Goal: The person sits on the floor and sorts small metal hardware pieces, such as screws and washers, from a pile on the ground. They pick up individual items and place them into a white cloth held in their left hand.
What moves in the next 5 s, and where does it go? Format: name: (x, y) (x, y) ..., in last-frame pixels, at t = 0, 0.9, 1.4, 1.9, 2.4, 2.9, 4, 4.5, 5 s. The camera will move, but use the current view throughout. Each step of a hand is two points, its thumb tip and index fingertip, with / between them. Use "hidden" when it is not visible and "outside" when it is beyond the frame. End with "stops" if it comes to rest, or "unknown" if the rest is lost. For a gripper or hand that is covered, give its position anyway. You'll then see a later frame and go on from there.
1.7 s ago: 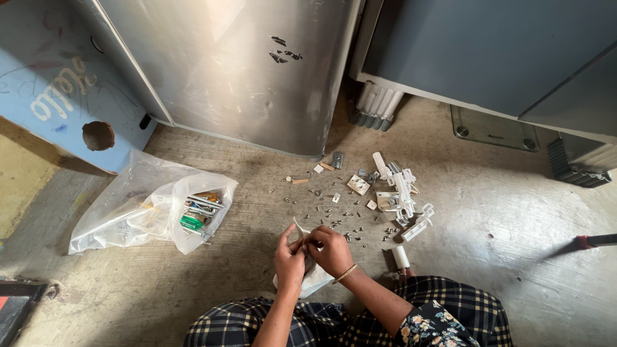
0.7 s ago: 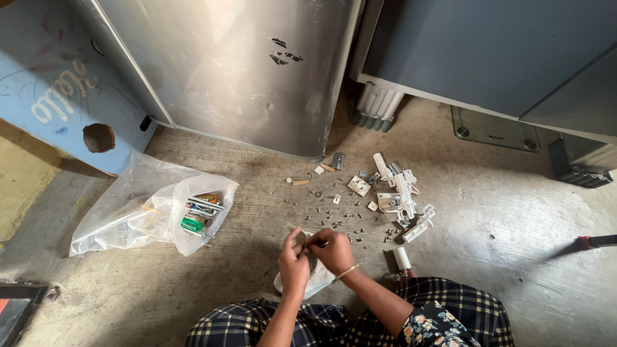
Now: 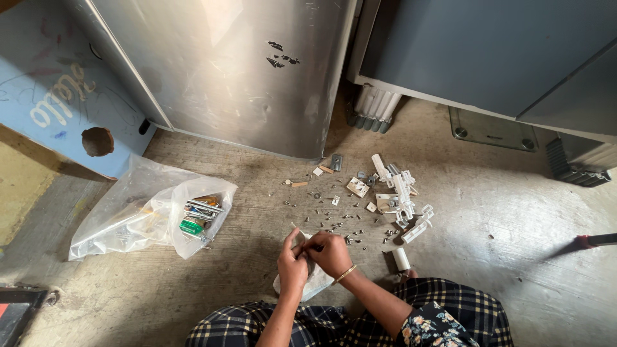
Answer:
small metal screw: (304, 247) (307, 246) (304, 246) (304, 247) (307, 245) (306, 246) (304, 247) (287, 219) hidden
left hand: (304, 252)/(299, 227) (304, 252)/(295, 230) (304, 252)/(296, 230) (303, 254)/(294, 232) (304, 254)/(295, 232) (304, 254)/(293, 231) (304, 254)/(307, 243) (323, 267)/(327, 260) (302, 249)/(305, 240)
right hand: (309, 249)/(307, 244) (311, 248)/(309, 242) (308, 251)/(306, 244) (307, 250)/(308, 244) (310, 246)/(309, 241) (308, 249)/(307, 243) (308, 250)/(311, 244) (285, 224)/(286, 222) (347, 206)/(350, 199)

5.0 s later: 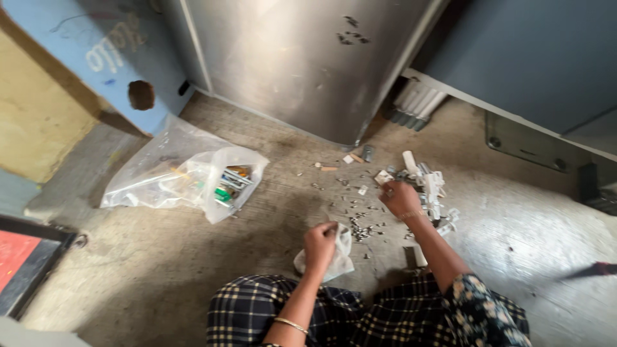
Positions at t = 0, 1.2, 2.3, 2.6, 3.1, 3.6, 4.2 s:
white cloth: (330, 256) (342, 252) (343, 253) (343, 252) (344, 259) stops
small metal screw: hidden hidden hidden (372, 212) (356, 232) (350, 233) (347, 232)
left hand: (332, 231)/(336, 223) (344, 230)/(345, 224) (342, 237)/(344, 223) (341, 231)/(343, 221) (352, 237)/(355, 221) (351, 234)/(346, 222) (345, 232)/(333, 217)
right hand: (380, 196)/(384, 190) (383, 210)/(385, 207) (376, 218)/(373, 216) (375, 217)/(372, 212) (359, 237)/(361, 235) (352, 239)/(353, 232) (352, 235)/(351, 231)

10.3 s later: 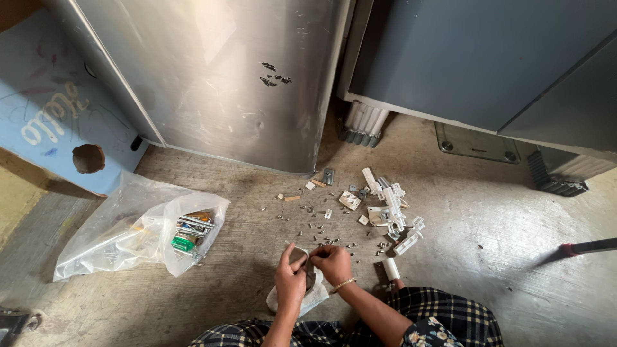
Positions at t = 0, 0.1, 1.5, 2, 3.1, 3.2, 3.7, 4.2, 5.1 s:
white cloth: (308, 290) (308, 290) (310, 291) (309, 291) (306, 290) (306, 290) (302, 293) (305, 291) (296, 289)
small metal screw: (310, 257) (311, 257) (306, 261) (310, 257) (300, 262) (299, 263) (296, 260) (307, 255) (274, 227)
left hand: (302, 271)/(291, 246) (303, 271)/(292, 247) (301, 269)/(291, 244) (302, 271)/(292, 245) (296, 259)/(296, 254) (296, 259)/(299, 253) (291, 254)/(294, 255) (300, 258)/(298, 249) (307, 282)/(308, 268)
right hand: (314, 260)/(313, 255) (314, 260)/(314, 256) (311, 264)/(310, 259) (315, 261)/(314, 256) (304, 267)/(303, 260) (304, 267)/(303, 260) (299, 266)/(298, 257) (309, 257)/(311, 254) (272, 231)/(274, 232)

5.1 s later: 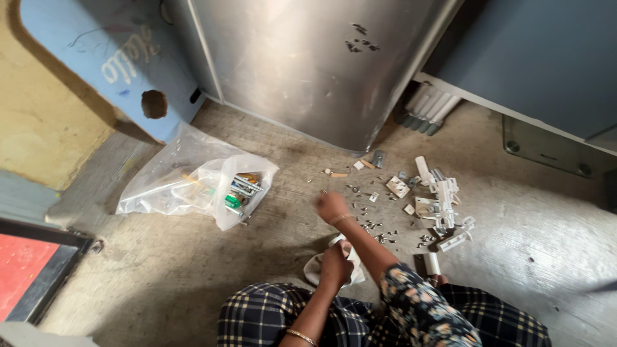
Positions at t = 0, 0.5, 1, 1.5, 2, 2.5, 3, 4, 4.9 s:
white cloth: (335, 263) (340, 264) (340, 251) (342, 250) (340, 256) stops
small metal screw: hidden hidden hidden hidden (371, 223) (356, 235) stops
left hand: (348, 259)/(349, 246) (341, 246)/(354, 242) (334, 245)/(339, 223) (338, 238)/(338, 223) (337, 236)/(338, 227) (346, 240)/(348, 232) (344, 237)/(348, 231) (346, 238)/(327, 225) (345, 242)/(326, 223)
right hand: (317, 204)/(318, 204) (395, 196)/(393, 187) (377, 221)/(373, 218) (377, 224)/(373, 223) (373, 228)/(373, 227) (361, 242)/(354, 238) (357, 240)/(357, 237) (357, 238)/(357, 229) (355, 239)/(357, 229)

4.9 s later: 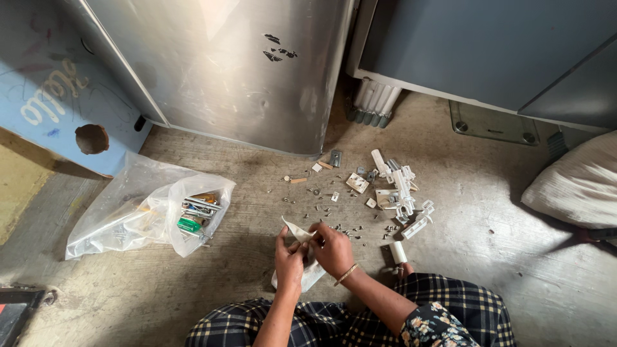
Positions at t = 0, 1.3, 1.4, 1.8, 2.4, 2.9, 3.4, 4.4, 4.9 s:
small metal screw: (311, 237) (332, 217) (331, 218) hidden hidden hidden hidden hidden hidden
small metal screw: hidden hidden hidden hidden hidden (331, 224) (321, 239) (319, 239) (317, 242)
left hand: (304, 245)/(285, 229) (304, 243)/(290, 226) (306, 243)/(292, 228) (309, 245)/(294, 228) (303, 243)/(284, 231) (305, 244)/(288, 231) (314, 248)/(300, 230) (313, 254)/(303, 230) (312, 255)/(298, 234)
right hand: (312, 240)/(312, 230) (330, 219)/(332, 213) (330, 219)/(332, 214) (330, 223)/(332, 213) (322, 232)/(325, 223) (326, 227)/(330, 222) (324, 246)/(320, 234) (319, 246)/(320, 238) (317, 245)/(321, 240)

